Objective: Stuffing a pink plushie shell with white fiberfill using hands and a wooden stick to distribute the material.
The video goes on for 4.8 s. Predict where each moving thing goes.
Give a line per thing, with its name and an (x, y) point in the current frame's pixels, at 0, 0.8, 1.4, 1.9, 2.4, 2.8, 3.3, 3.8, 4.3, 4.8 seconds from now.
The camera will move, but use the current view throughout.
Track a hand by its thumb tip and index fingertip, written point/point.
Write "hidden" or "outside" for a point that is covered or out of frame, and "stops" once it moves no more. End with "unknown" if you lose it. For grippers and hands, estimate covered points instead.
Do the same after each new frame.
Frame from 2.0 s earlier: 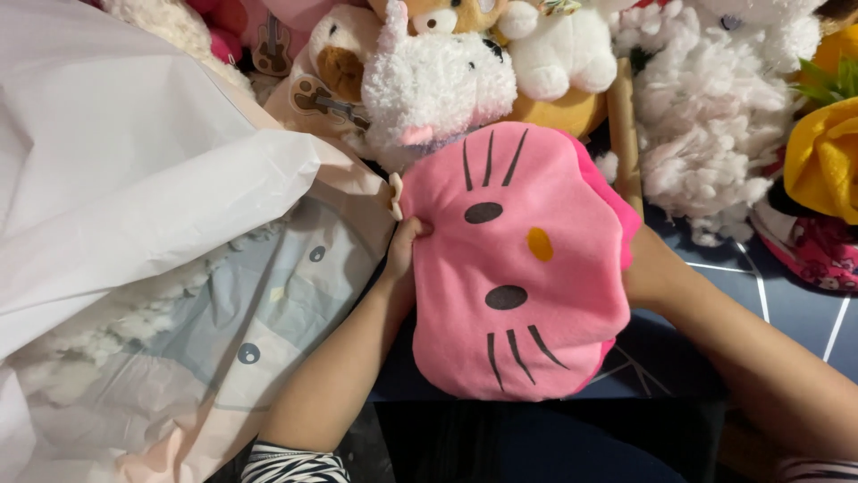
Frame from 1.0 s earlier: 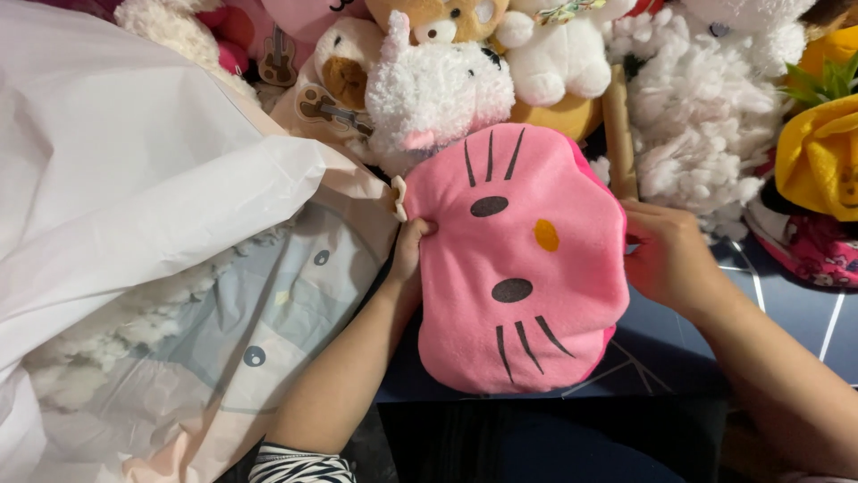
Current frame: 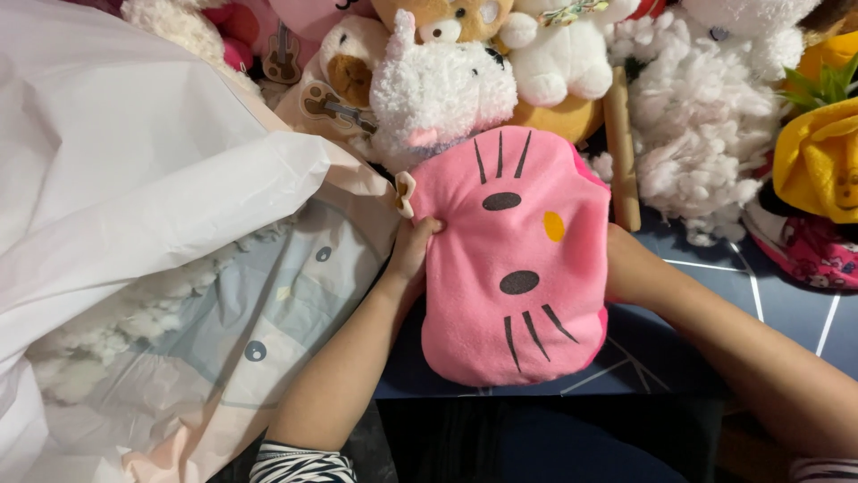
clump of white fiberfill: hidden hidden hidden hidden (655, 176) (703, 156) (695, 177) (674, 183) (613, 213) hidden
right hand: (589, 271)/(599, 258) (607, 241)/(611, 230) (609, 200)/(593, 212) (607, 233)/(646, 244) (644, 199)/(650, 153) (709, 152)/(702, 142) (732, 154)/(743, 180) (692, 144)/(714, 181) (605, 221)/(621, 209) (562, 250)/(550, 217)

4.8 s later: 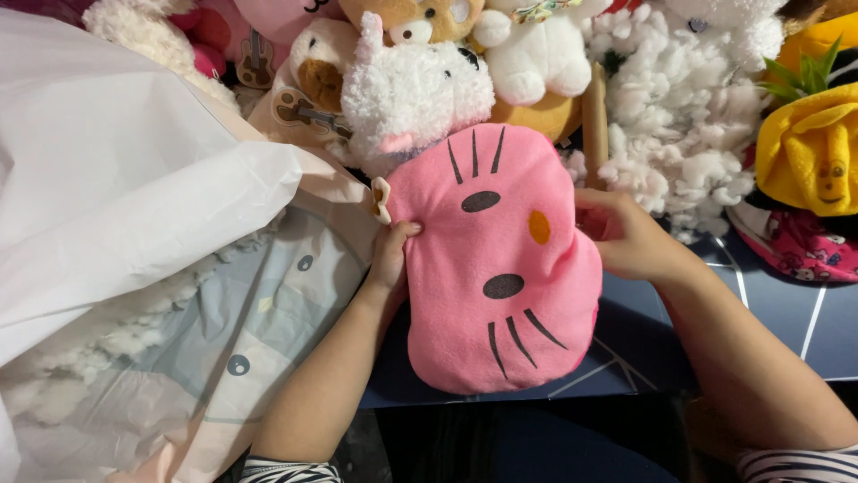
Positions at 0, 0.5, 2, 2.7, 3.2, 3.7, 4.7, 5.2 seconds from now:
wooden stick: (595, 134) (595, 134) (595, 134) (595, 134) (595, 134) (653, 153) (591, 212) (669, 169)
clump of white fiberfill: hidden hidden (611, 207) (566, 194) (572, 229) (572, 229) hidden hidden
left hand: (426, 221)/(415, 197) (423, 218)/(415, 198) (415, 223)/(420, 201) (423, 217)/(416, 195) (408, 227)/(411, 224) (411, 223)/(418, 219) (416, 217)/(421, 198) (419, 212)/(420, 193)
right hand: (544, 250)/(531, 216) (540, 240)/(540, 224) (645, 203)/(634, 192) (547, 258)/(557, 260) (628, 212)/(619, 194) (686, 218)/(681, 178) (621, 215)/(654, 187) (715, 150)/(708, 136)

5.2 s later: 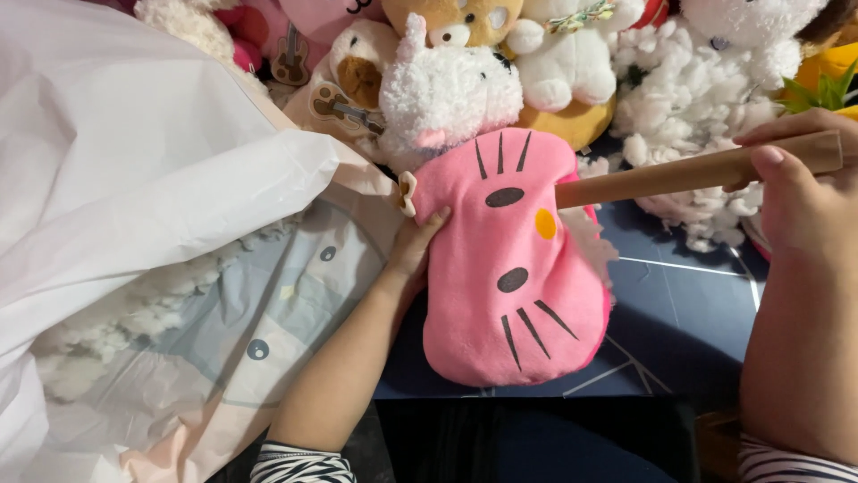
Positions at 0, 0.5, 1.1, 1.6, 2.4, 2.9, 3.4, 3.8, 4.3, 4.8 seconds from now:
pink Hello Kitty plush shell: (509, 258) (497, 260) (505, 260) (500, 264) (518, 269) (532, 257) (521, 255) (529, 263) (520, 254) (515, 252)
wooden stick: (697, 172) (593, 207) (622, 216) (589, 240) (627, 209) (637, 200) (610, 201) (594, 225) (634, 220) (602, 226)
left hand: (447, 207)/(446, 191) (451, 209)/(451, 194) (466, 215)/(446, 193) (465, 216)/(436, 189) (477, 231)/(451, 181) (484, 231)/(456, 185) (480, 235)/(453, 178) (506, 245)/(486, 199) (476, 227)/(435, 169) (477, 226)/(449, 180)
right hand: (739, 157)/(732, 145) (625, 200)/(617, 185) (660, 226)/(650, 204) (575, 260)/(557, 247) (606, 229)/(598, 205) (620, 219)/(615, 196) (603, 214)/(599, 190) (560, 239)/(562, 215) (637, 233)/(625, 209) (582, 245)/(571, 232)

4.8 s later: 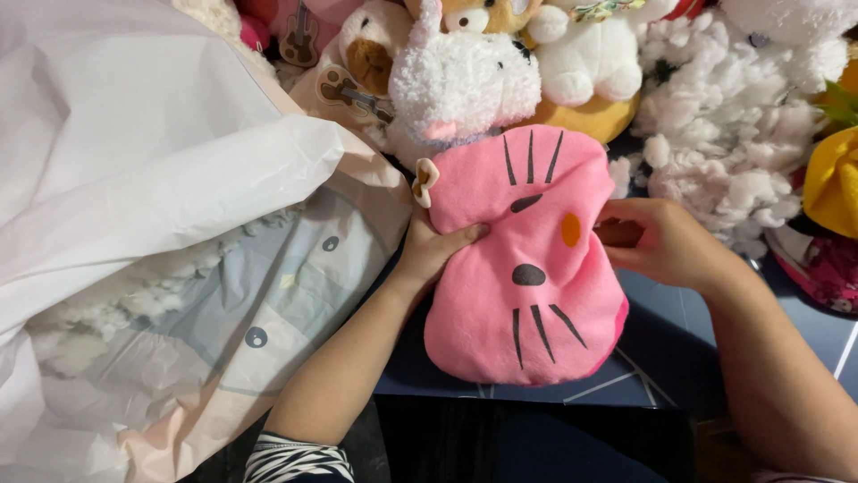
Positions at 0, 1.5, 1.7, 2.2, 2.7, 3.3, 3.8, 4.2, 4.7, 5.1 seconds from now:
pink Hello Kitty plush shell: (523, 255) (542, 252) (534, 255) (540, 253) (560, 264) (624, 191) (560, 212) (578, 232) (549, 271) (572, 246)
wooden stick: (617, 233) (673, 207) (626, 229) (729, 196) (772, 214) (829, 237) (751, 225) (671, 231) (577, 239) (686, 207)
left hand: (485, 226)/(458, 175) (479, 233)/(442, 167) (489, 242)/(443, 169) (483, 230)/(439, 159) (475, 246)/(461, 168) (416, 258)/(371, 173) (437, 231)/(418, 184) (469, 277)/(442, 183) (469, 271)/(476, 223) (459, 260)/(462, 199)
right hand: (594, 251)/(583, 236) (656, 220)/(661, 199) (594, 243)/(593, 229) (724, 201)/(739, 177) unknown

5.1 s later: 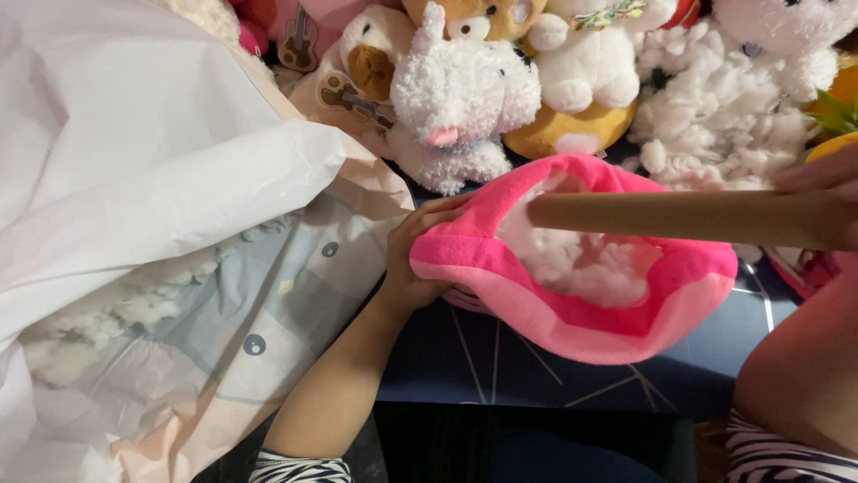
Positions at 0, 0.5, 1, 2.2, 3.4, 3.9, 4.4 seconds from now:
pink Hello Kitty plush shell: (576, 260) (558, 252) (550, 252) (567, 232) (551, 265) (557, 252) (571, 253)
wooden stick: (684, 216) (606, 252) (585, 235) (687, 174) (635, 230) (589, 269) (706, 264)
left hand: (463, 273)/(465, 212) (468, 268)/(459, 203) (410, 251)/(424, 184) (454, 232)/(430, 171) (400, 246)/(434, 211) (448, 235)/(465, 218) (432, 242)/(449, 237)
right hand: (765, 159)/(749, 153) (593, 279)/(578, 256) (613, 258)/(597, 226) (801, 176)/(771, 158) (653, 252)/(639, 225) (563, 276)/(551, 262) (797, 195)/(773, 237)

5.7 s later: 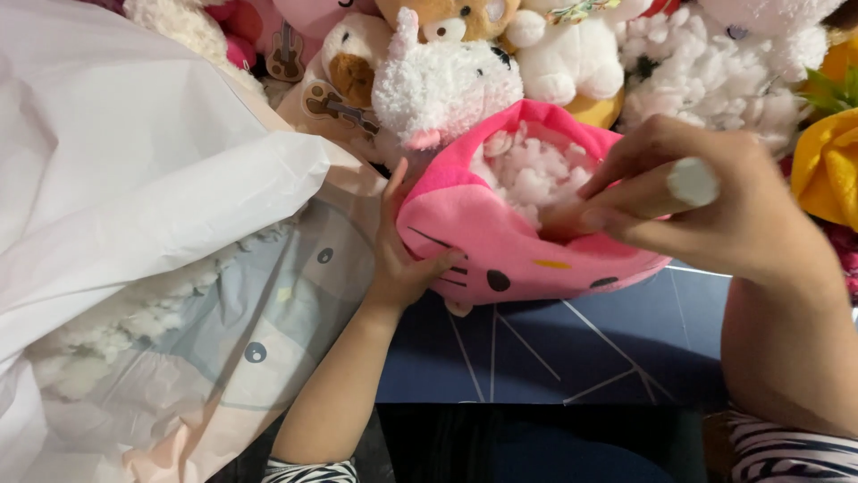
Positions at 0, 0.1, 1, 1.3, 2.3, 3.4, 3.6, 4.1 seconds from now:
pink Hello Kitty plush shell: (530, 212) (537, 209) (554, 229) (545, 247) (563, 248) (575, 266) (574, 262) (564, 243)
wooden stick: (630, 199) (687, 187) (662, 224) (620, 195) hidden (633, 109) (570, 145) (660, 166)
left hand: (457, 263)/(396, 163) (464, 245)/(413, 164) (436, 247)/(441, 243) (431, 256)/(433, 253) (430, 273)/(418, 272) (437, 279)/(435, 280) (431, 274)/(429, 280) (419, 259)/(424, 242)
right hand: (590, 245)/(595, 179) (648, 197)/(664, 171) (691, 226)/(688, 202) (600, 205)/(627, 185) unknown

